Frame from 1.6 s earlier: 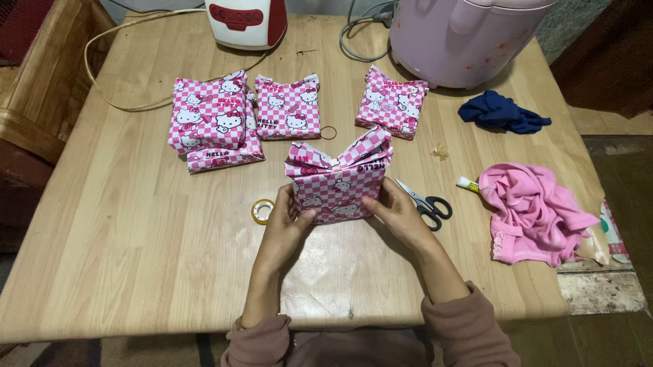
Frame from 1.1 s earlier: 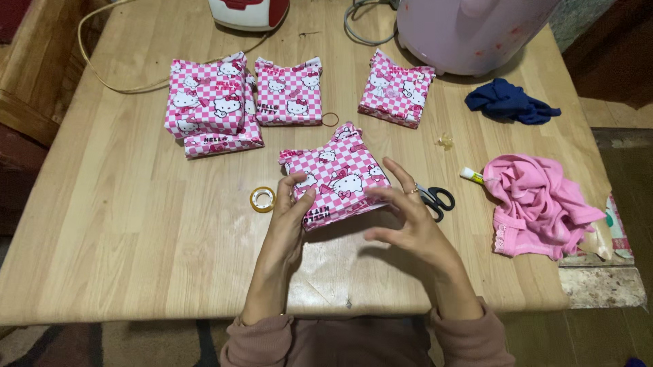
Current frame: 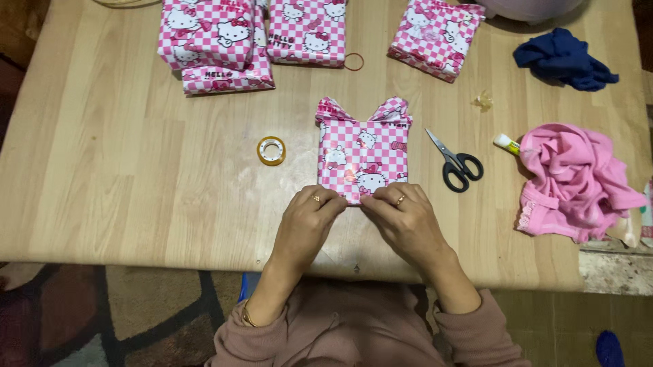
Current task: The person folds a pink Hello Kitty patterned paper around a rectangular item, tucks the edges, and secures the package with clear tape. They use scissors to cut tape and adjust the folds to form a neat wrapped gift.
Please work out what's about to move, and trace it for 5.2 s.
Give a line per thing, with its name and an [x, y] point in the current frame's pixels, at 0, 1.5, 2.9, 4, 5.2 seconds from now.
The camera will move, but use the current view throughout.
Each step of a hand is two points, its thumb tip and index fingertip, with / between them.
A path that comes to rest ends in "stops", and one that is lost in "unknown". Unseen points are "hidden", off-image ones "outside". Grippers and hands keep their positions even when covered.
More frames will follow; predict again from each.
yellowish roll of clear tape: [271, 151] [358, 201] [353, 229] [349, 221] [359, 222]
left hand: [335, 207]/[340, 197] [345, 212]/[354, 196] [346, 215]/[352, 200] [346, 213]/[350, 201] [347, 217]/[356, 194]
right hand: [365, 210]/[364, 198] [375, 213]/[374, 198] [366, 216]/[368, 205] [355, 199]/[353, 180] [353, 226]/[368, 213]

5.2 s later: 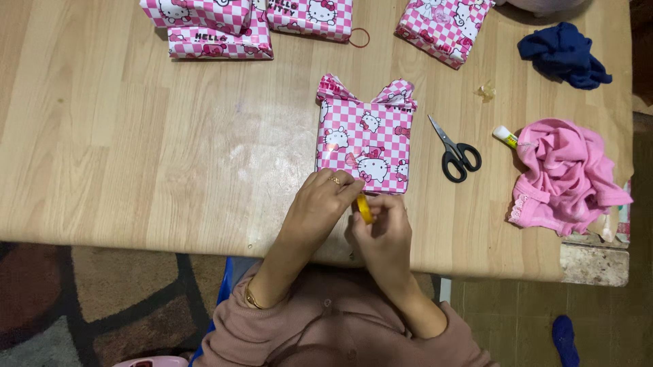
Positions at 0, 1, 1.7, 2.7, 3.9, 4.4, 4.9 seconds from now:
yellowish roll of clear tape: [363, 208] [348, 216] [352, 205] [358, 215] [357, 212] [357, 213] [355, 222]
black-handled scissors: [453, 151] [453, 151] [453, 151] [453, 151] [444, 220] [395, 215] [436, 225]
left hand: [348, 201]/[359, 179] [348, 201]/[359, 179] [360, 227]/[349, 205] [374, 225]/[358, 203] [365, 224]/[350, 199] [363, 223]/[347, 203] [364, 233]/[354, 193]
right hand: [355, 212]/[371, 198] [365, 205]/[362, 198] [362, 192]/[360, 178] [363, 189]/[362, 176] [454, 233]/[434, 205] [398, 233]/[387, 219] [443, 244]/[431, 218]

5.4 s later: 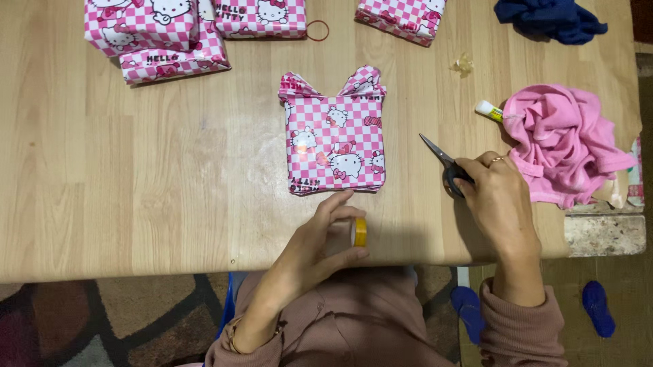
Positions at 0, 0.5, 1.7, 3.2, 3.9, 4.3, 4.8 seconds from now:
yellowish roll of clear tape: [358, 232] [366, 230] [378, 211] [386, 197] [381, 206] stops
left hand: [365, 257]/[348, 189] [371, 253]/[356, 188] [383, 229]/[367, 189] [374, 210]/[377, 199] [363, 188]/[375, 179] [359, 190]/[377, 177] [368, 182]/[381, 175]
right hand: [459, 181]/[460, 162] [379, 189]/[380, 176] [383, 194]/[380, 187] [386, 214]/[392, 189] [373, 211]/[377, 191] [367, 197]/[375, 195] [376, 213]/[380, 186]

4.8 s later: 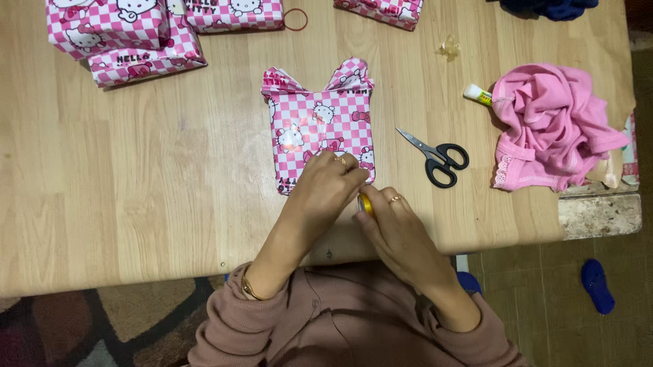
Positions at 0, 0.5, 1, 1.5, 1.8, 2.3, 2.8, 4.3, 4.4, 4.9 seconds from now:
yellowish roll of clear tape: [365, 205] [367, 212] [365, 207] [365, 206] [358, 210] [356, 216] [352, 219] [270, 247] [269, 240] [275, 230]
black-handled scissors: [436, 157] [436, 157] [437, 161] [438, 183] [420, 224] [397, 210] [428, 201] [406, 166] stops
left hand: [352, 183]/[364, 175] [354, 190]/[363, 179] [343, 206]/[335, 193] [355, 207]/[353, 203] [352, 207]/[349, 185] [360, 217]/[349, 190] [358, 222]/[354, 197] [290, 246]/[261, 211] [290, 246]/[259, 207] [279, 237]/[263, 209]
right hand: [361, 215]/[365, 186] [367, 234]/[374, 206] [451, 168]/[453, 155] [448, 203]/[446, 171] [433, 247]/[415, 215] [400, 225]/[394, 214] [440, 216]/[420, 194] [284, 203]/[289, 198] [284, 198]/[288, 195] [277, 188]/[283, 182]

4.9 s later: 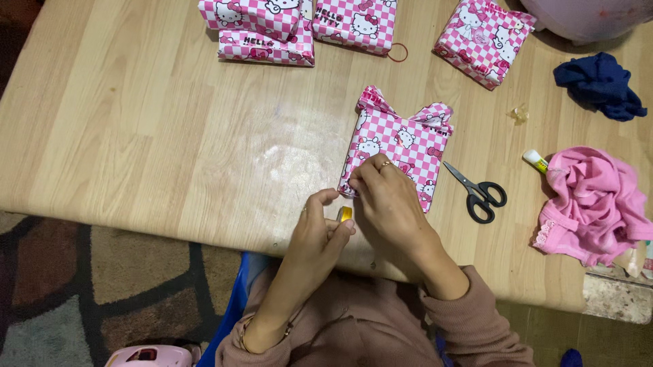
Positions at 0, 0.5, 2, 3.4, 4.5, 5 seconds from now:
yellowish roll of clear tape: [345, 216] [343, 215] [347, 218] [344, 204] [292, 165] [289, 151]
black-handled scissors: [476, 192] [476, 192] [476, 192] [436, 216] [450, 229] [519, 198]
left hand: [349, 223]/[336, 196] [347, 222]/[331, 191] [340, 210]/[343, 203] [353, 214]/[340, 195] [305, 180]/[306, 174] [355, 185]/[353, 173]
right hand: [355, 180]/[360, 177] [352, 185]/[356, 176] [351, 196]/[349, 183] [443, 235]/[439, 199] [453, 239]/[444, 215] [502, 209]/[513, 200]

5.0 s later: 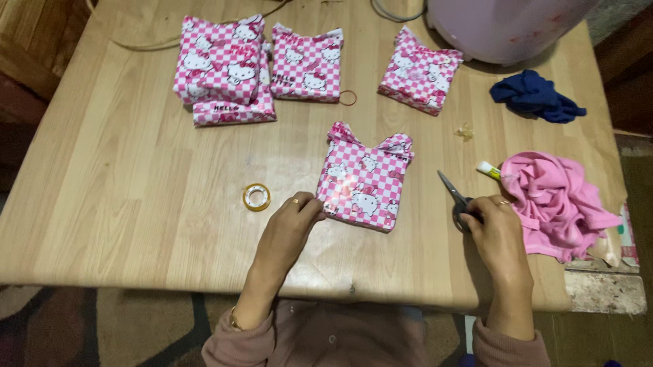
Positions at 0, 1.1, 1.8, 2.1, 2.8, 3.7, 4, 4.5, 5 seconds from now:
Hello Kitty wrapped gift with bow-shaped top: [364, 178] [391, 175] [384, 175] [368, 159] [388, 133] [393, 140] [363, 128] [370, 122] [408, 109]
black-handled scissors: [459, 202] [528, 210] stops
left hand: [323, 216]/[320, 206] [368, 174]/[367, 161] [364, 197]/[352, 163] [371, 185]/[358, 170] [367, 136]/[336, 101] [366, 142]/[371, 137] [333, 125]/[342, 123] [331, 120]/[346, 109] [386, 158]/[326, 102]
right hand: [463, 216]/[471, 206] [428, 172]/[440, 148] [441, 164]/[445, 142] [398, 201]/[412, 162] [433, 140]/[422, 119] [393, 153]/[408, 116] [340, 199]/[342, 155] [408, 148]/[398, 131] [464, 142]/[490, 120]

